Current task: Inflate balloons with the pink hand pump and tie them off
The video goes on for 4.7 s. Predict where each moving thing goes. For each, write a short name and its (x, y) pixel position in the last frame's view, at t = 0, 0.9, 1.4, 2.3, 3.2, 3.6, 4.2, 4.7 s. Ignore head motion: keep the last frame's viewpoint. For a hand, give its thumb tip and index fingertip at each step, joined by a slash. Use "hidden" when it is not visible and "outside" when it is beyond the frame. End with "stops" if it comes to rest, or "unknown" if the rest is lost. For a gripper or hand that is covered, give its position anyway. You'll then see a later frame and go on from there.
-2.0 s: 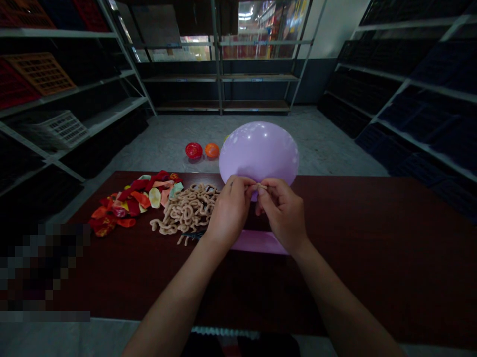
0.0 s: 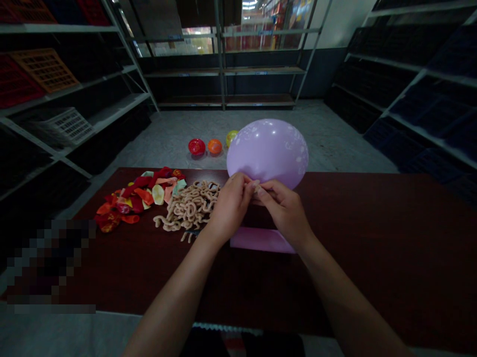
purple balloon: (268, 154) (255, 139) (267, 151) (248, 151) (258, 149) (280, 149) (256, 131) (250, 150)
short beige string: (256, 187) (260, 185) (258, 179) (260, 186) (251, 180) (245, 184) (262, 195) (261, 197)
left hand: (256, 182)/(252, 191) (257, 189)/(252, 181) (256, 189)/(261, 183) (253, 189)/(258, 187) (245, 181)/(244, 179) (237, 175)/(236, 175) (255, 188)/(262, 185) (259, 190)/(269, 184)
right hand: (257, 190)/(253, 192) (262, 184)/(262, 190) (265, 181)/(264, 187) (264, 180)/(265, 187) (259, 188)/(259, 188) (255, 197)/(251, 198) (262, 183)/(261, 191) (262, 185)/(262, 193)

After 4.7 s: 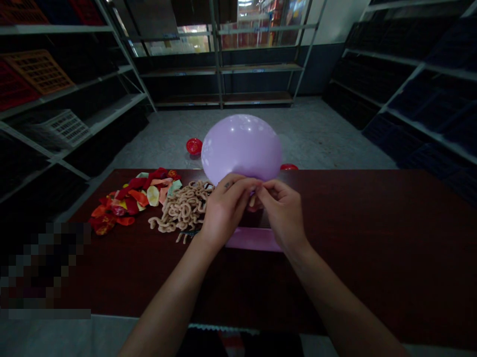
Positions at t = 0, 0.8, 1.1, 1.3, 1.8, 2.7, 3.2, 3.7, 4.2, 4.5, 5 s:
purple balloon: (241, 149) (254, 151) (252, 140) (253, 134) (271, 131) (253, 145) (272, 138) (261, 137) (267, 147) (261, 150) (260, 150)
short beige string: (253, 196) (253, 195) (248, 194) (245, 189) (242, 182) (245, 178) (241, 183) (249, 185) (251, 184) (250, 183) (246, 186)
left hand: (252, 190)/(262, 183) (249, 186)/(255, 180) (243, 183)/(248, 182) (241, 181)/(241, 179) (236, 173)/(235, 176) (243, 181)/(244, 179) (233, 174)/(233, 177) (245, 179)/(243, 179) (251, 183)/(252, 177) (250, 185)/(251, 177) (243, 181)/(243, 180)
right hand: (255, 185)/(255, 192) (257, 184)/(255, 191) (251, 187)/(249, 193) (249, 188)/(247, 193) (249, 192)/(246, 196) (251, 188)/(249, 191) (249, 195)/(249, 202) (255, 188)/(253, 194) (254, 185)/(249, 187) (255, 185)/(250, 186) (253, 190)/(248, 192)

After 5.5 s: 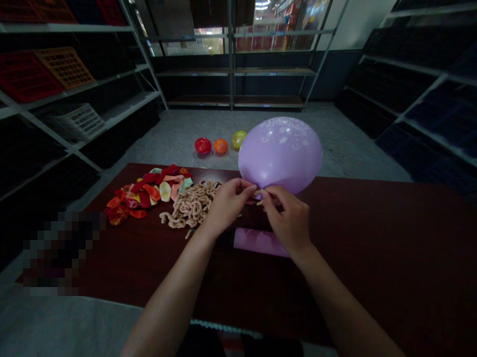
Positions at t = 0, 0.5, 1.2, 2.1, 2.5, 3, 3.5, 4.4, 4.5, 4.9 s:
purple balloon: (280, 155) (276, 153) (288, 131) (290, 126) (286, 126) (272, 119) (264, 145) (230, 249) stops
pink hand pump: (259, 241) (259, 241) (259, 241) (259, 241) (259, 241) (254, 241) (254, 240) (264, 237) (265, 237) (276, 235)
pale yellow balloon: (165, 190) (165, 190) (165, 190) (165, 190) (165, 190) (165, 190) hidden hidden hidden (152, 161)
short beige string: (258, 193) (258, 186) (258, 186) (257, 185) (264, 152) hidden hidden hidden hidden hidden
left hand: (258, 186)/(257, 191) (256, 182)/(254, 184) (251, 178)/(251, 181) (248, 179)/(247, 180) (258, 144)/(253, 146) (240, 147)/(240, 144) (161, 211)/(167, 203) (166, 195)/(168, 191) (165, 186)/(167, 186) (135, 147)/(144, 152)
right hand: (266, 194)/(261, 195) (265, 192)/(261, 195) (266, 192)/(261, 196) (264, 191)/(262, 195) (279, 184)/(271, 182) (274, 251)/(269, 237) (266, 254)/(268, 233) (264, 259)/(276, 238) (265, 259)/(276, 238) (278, 255)/(282, 234)

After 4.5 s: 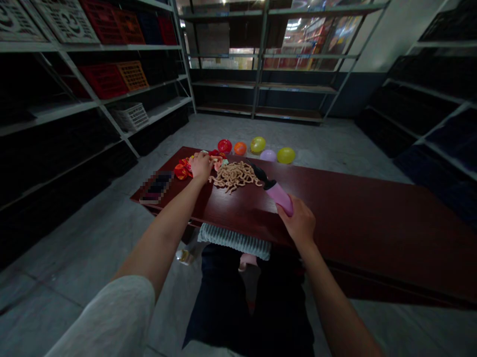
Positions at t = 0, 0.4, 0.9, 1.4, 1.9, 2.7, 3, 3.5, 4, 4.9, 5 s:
pink hand pump: (279, 196) (286, 195) (284, 199) (285, 198) (283, 199) (273, 206) (275, 206) (261, 218) (257, 217) (266, 219) (267, 221)
pale yellow balloon: hidden (216, 139) (242, 166) (269, 196) (272, 194) (262, 202) (234, 172) (223, 167) (220, 169) (219, 178) (218, 176)
left hand: (213, 160)/(213, 161) (211, 129)/(212, 133) unknown
right hand: (278, 205)/(287, 195) (287, 201)/(290, 195) (286, 198)/(271, 195) (290, 196)/(276, 195) (288, 199)/(274, 201) (275, 208)/(268, 208) (278, 207)/(267, 201) (258, 221)/(257, 212) (254, 218)/(253, 209) (266, 214)/(254, 222) (266, 213)/(252, 223)

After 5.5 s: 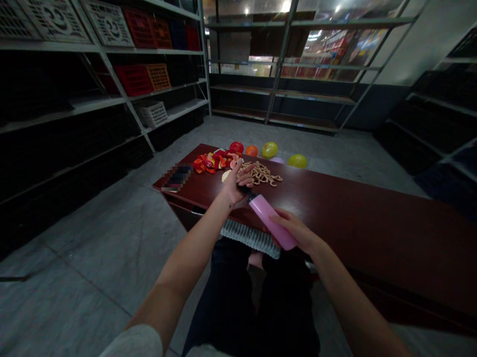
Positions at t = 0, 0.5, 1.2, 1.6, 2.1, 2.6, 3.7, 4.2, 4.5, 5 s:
pink hand pump: (270, 219) (267, 202) (291, 200) (286, 200) (311, 204) (292, 199) (293, 199) (300, 205) (305, 211) (292, 201)
pale yellow balloon: (226, 177) (220, 169) (226, 154) (240, 164) (216, 154) (234, 160) (230, 156) (210, 150) (201, 153) (228, 156)
left hand: (243, 161)/(254, 165) (231, 157)/(236, 165) (242, 152)/(248, 164) (256, 163)/(261, 176) (234, 150)/(239, 160) (256, 159)/(260, 172) (255, 155)/(257, 170) (235, 154)/(233, 161) (228, 152)/(230, 164) (255, 157)/(258, 174)
right hand: (268, 215)/(262, 213) (271, 212)/(274, 197) (294, 208)/(300, 199) (291, 208)/(297, 200) (315, 211)/(321, 202) (297, 209)/(304, 203) (296, 209)/(306, 203) (304, 214)/(313, 204) (307, 219)/(313, 209) (294, 211)/(302, 203)

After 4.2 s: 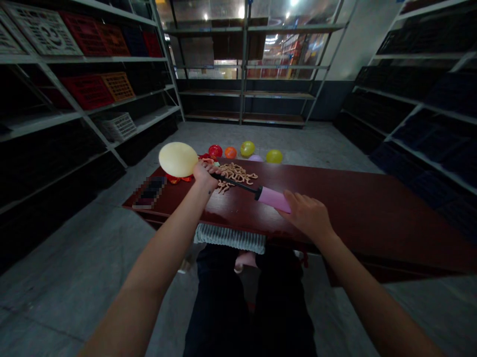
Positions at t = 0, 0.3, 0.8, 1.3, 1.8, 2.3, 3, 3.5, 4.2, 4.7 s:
pink hand pump: (274, 199) (280, 204) (266, 197) (268, 199) (267, 198) (261, 198) (263, 199) (261, 200) (288, 208) (259, 201)
pale yellow balloon: (178, 160) (168, 165) (196, 164) (181, 163) (189, 157) (183, 158) (175, 159) (195, 161) (178, 167) (195, 170)
left hand: (206, 160)/(204, 167) (198, 159)/(201, 171) (224, 161)/(229, 177) (209, 162)/(208, 169) (214, 157)/(219, 170) unknown
right hand: (279, 207)/(285, 196) (282, 211)/(287, 201) (269, 206)/(276, 197) (275, 206)/(279, 194) (271, 204)/(275, 195) (267, 205)/(270, 196) (267, 205)/(270, 195) (266, 207)/(271, 199) (289, 217)/(290, 209) (261, 212)/(270, 202)

